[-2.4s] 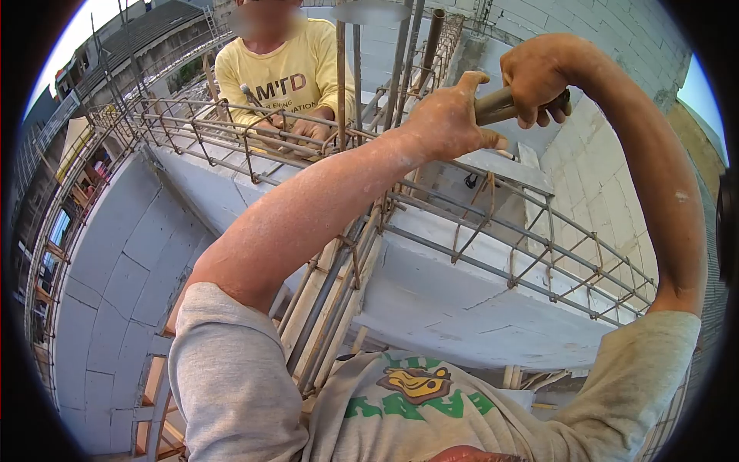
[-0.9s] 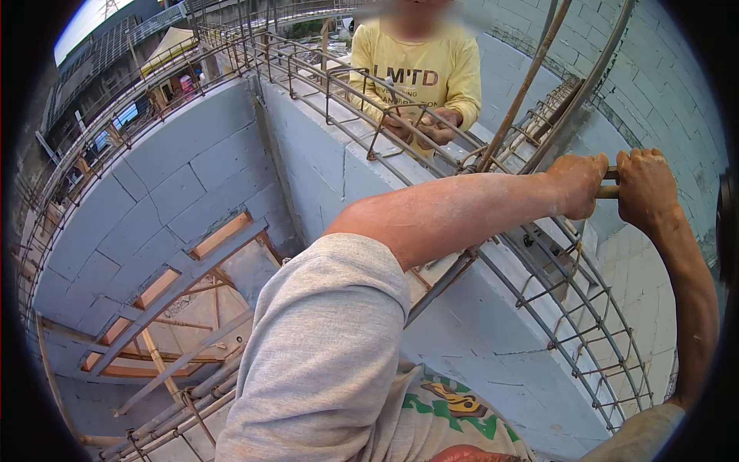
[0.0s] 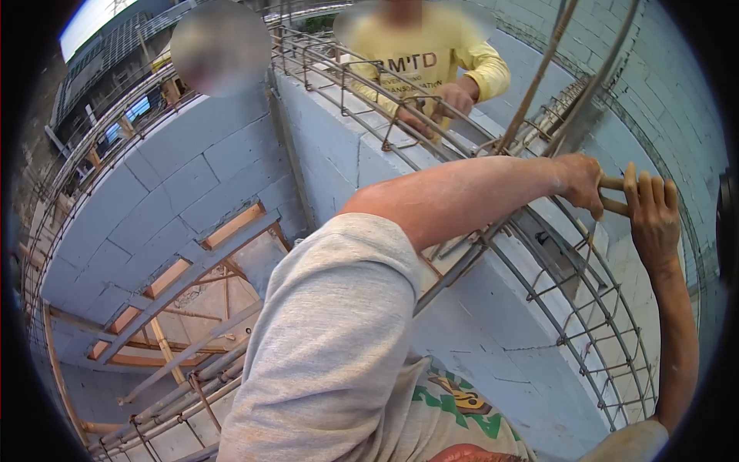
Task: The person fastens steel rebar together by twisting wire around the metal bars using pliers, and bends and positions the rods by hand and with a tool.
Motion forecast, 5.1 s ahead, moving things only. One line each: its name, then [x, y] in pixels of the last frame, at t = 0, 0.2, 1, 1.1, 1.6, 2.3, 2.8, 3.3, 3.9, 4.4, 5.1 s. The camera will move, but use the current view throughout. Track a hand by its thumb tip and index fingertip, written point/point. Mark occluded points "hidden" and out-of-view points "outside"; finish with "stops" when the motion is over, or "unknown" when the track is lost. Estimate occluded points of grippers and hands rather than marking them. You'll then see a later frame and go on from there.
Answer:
metal tying pliers: [603, 193] [606, 200] [697, 259] [702, 271] [679, 266] [654, 375] [534, 361] [501, 356] [528, 365] [640, 387] [593, 254]
short piece of thin tie wire: hidden hidden hidden hidden hidden hidden hidden hidden [531, 322] [520, 324] [470, 307]
left hand: [594, 223]/[585, 192] [597, 229]/[602, 173] [716, 243]/[716, 171] [711, 272]/[701, 226] [681, 277]/[661, 234] [679, 381]/[674, 345] [564, 342]/[552, 348] [517, 324]/[516, 334] [522, 326]/[519, 330] [511, 333]/[508, 332] [463, 316]/[459, 315]
right hand: [639, 196]/[634, 168] [645, 223]/[643, 220] [679, 273]/[691, 273] [679, 279]/[687, 281] [649, 289]/[658, 278] [646, 380]/[640, 356] [515, 381]/[522, 363] [482, 375]/[483, 361] [508, 386]/[513, 371] [655, 381]/[655, 358] [608, 180]/[617, 175]

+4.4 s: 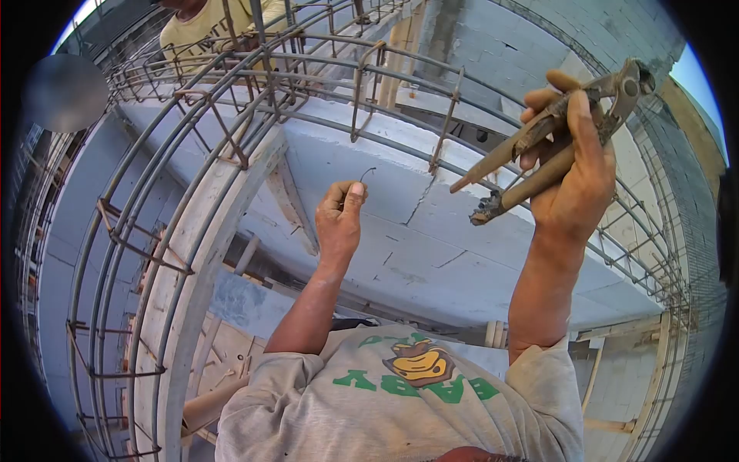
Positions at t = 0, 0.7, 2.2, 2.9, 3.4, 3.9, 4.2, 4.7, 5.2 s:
metal tying pliers: [566, 133] [348, 36] [329, 74] stops
short piece of thin tie wire: [366, 173] [303, 185] [267, 107] hidden hidden hidden hidden hidden hidden
left hand: [357, 186]/[361, 190] [297, 196]/[301, 200] [235, 114]/[261, 94] [309, 90]/[310, 93] [312, 87]/[301, 82] [321, 93]/[319, 91] [329, 82]/[320, 93] [333, 76]/[306, 87] [336, 84]/[301, 87]
right hand: [579, 100]/[550, 78] outside [270, 117]/[275, 122] [361, 17]/[342, 24] [322, 36]/[311, 36] [305, 52]/[305, 50] [294, 58]/[293, 59] [289, 64]/[285, 70] [297, 57]/[289, 60]

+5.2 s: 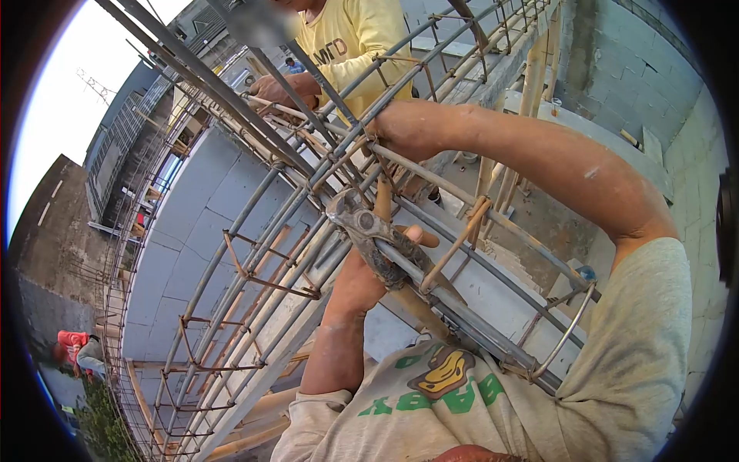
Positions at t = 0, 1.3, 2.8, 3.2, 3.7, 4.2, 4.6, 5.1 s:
short piece of thin tie wire: hidden hidden hidden hidden hidden [401, 150] [417, 143] hidden
left hand: [419, 231]/[388, 195] [426, 281]/[429, 250] [424, 239]/[395, 198] [435, 245]/[387, 183] [438, 246]/[388, 178] [438, 239]/[387, 181] [436, 236]/[389, 186] [433, 251]/[424, 231]
right hand: [380, 151]/[374, 151] [407, 186]/[396, 153] [390, 150]/[398, 164] [411, 170]/[416, 167] [404, 159]/[394, 142] [414, 165]/[401, 149] [400, 165]/[398, 154] [424, 175]/[466, 177]

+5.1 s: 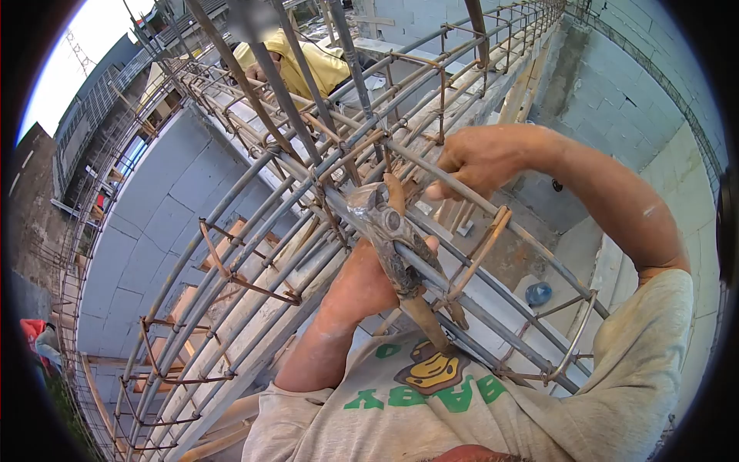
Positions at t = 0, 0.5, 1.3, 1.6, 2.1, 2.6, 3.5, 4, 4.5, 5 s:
metal tying pliers: [404, 259] [405, 260] [478, 56] [490, 152] [460, 148] [453, 142] [479, 141] [483, 135] [484, 132] [493, 134]
left hand: [435, 258]/[422, 238] [430, 281]/[429, 243] [439, 246]/[380, 188] [442, 246]/[378, 184] [443, 246]/[379, 182] [427, 256]/[400, 201] [418, 283]/[398, 282] [453, 155]/[436, 87] [450, 180]/[441, 122] [478, 172]/[469, 115]
right hand: [432, 179]/[472, 186] [417, 252]/[437, 227] [466, 97]/[469, 98] [504, 160]/[497, 147] [479, 156]/[455, 127] [472, 155]/[480, 146] [514, 163]/[527, 153] [517, 159]/[516, 146] [522, 162]/[524, 147] [523, 155]/[514, 101]

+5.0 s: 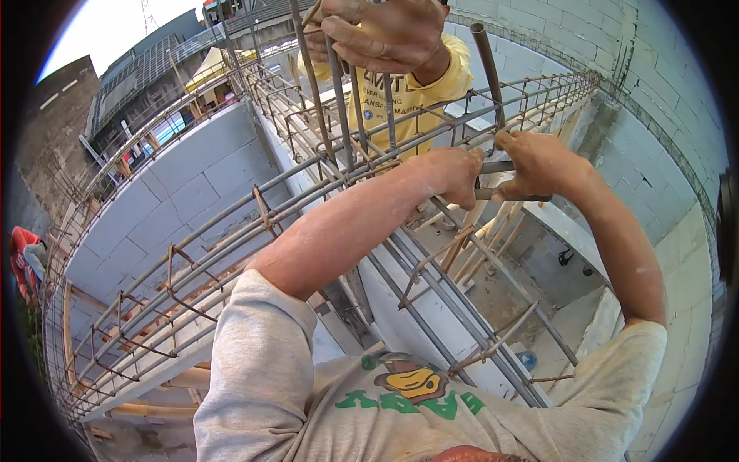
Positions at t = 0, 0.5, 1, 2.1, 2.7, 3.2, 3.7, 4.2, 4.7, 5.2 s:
metal tying pliers: [483, 180] [484, 191] [476, 172] [475, 171] [471, 187] [479, 183] [465, 188] [481, 188] [465, 173] [476, 194]
left hand: [465, 206]/[468, 164] [470, 216]/[476, 175] [488, 204]/[466, 198] [489, 190]/[465, 186] [492, 212]/[471, 172] [488, 210]/[461, 202] [488, 206]/[466, 172] [482, 220]/[461, 204] [483, 198]/[463, 188] [477, 242]/[468, 200]
right hand: [502, 198]/[503, 157] [503, 204]/[508, 198] [507, 183]/[498, 144] [504, 171]/[489, 144] [517, 203]/[506, 192] [510, 188]/[501, 162] [504, 198]/[494, 181] [505, 208]/[509, 198] [497, 175]/[488, 154] [505, 217]/[498, 213]

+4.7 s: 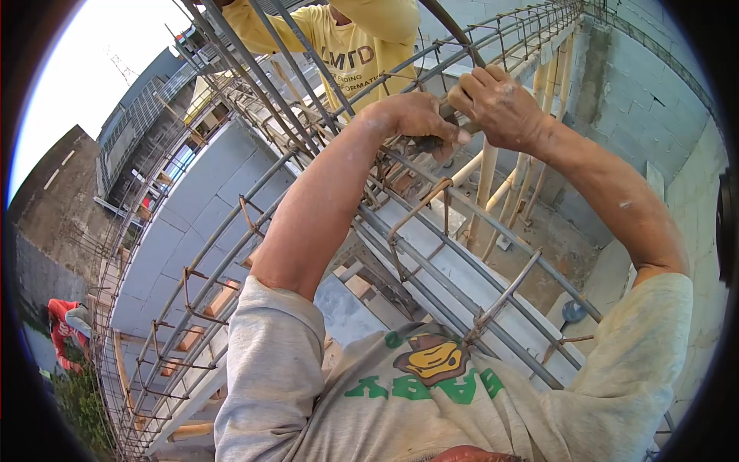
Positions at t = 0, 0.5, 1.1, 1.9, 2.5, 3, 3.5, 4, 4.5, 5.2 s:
metal tying pliers: [442, 125] [460, 145] [462, 141] [448, 147] [446, 133] [448, 134] [448, 142] [454, 135] [450, 122] [463, 153]
left hand: [467, 146]/[448, 141] [467, 195]/[458, 153] [472, 185]/[452, 157] [474, 125]/[451, 132] [407, 94]/[413, 94] [398, 140]/[419, 113] [448, 123]/[437, 122] [453, 170]/[438, 146] [454, 157]/[434, 147] [446, 190]/[446, 152]
right hand: [477, 118]/[459, 98] [498, 162]/[493, 159] [490, 160]/[492, 161] [500, 150]/[480, 127] [496, 126]/[477, 89] [490, 126]/[477, 104] [489, 143]/[490, 132] [491, 151]/[507, 139] [488, 108]/[474, 86] [492, 167]/[503, 178]

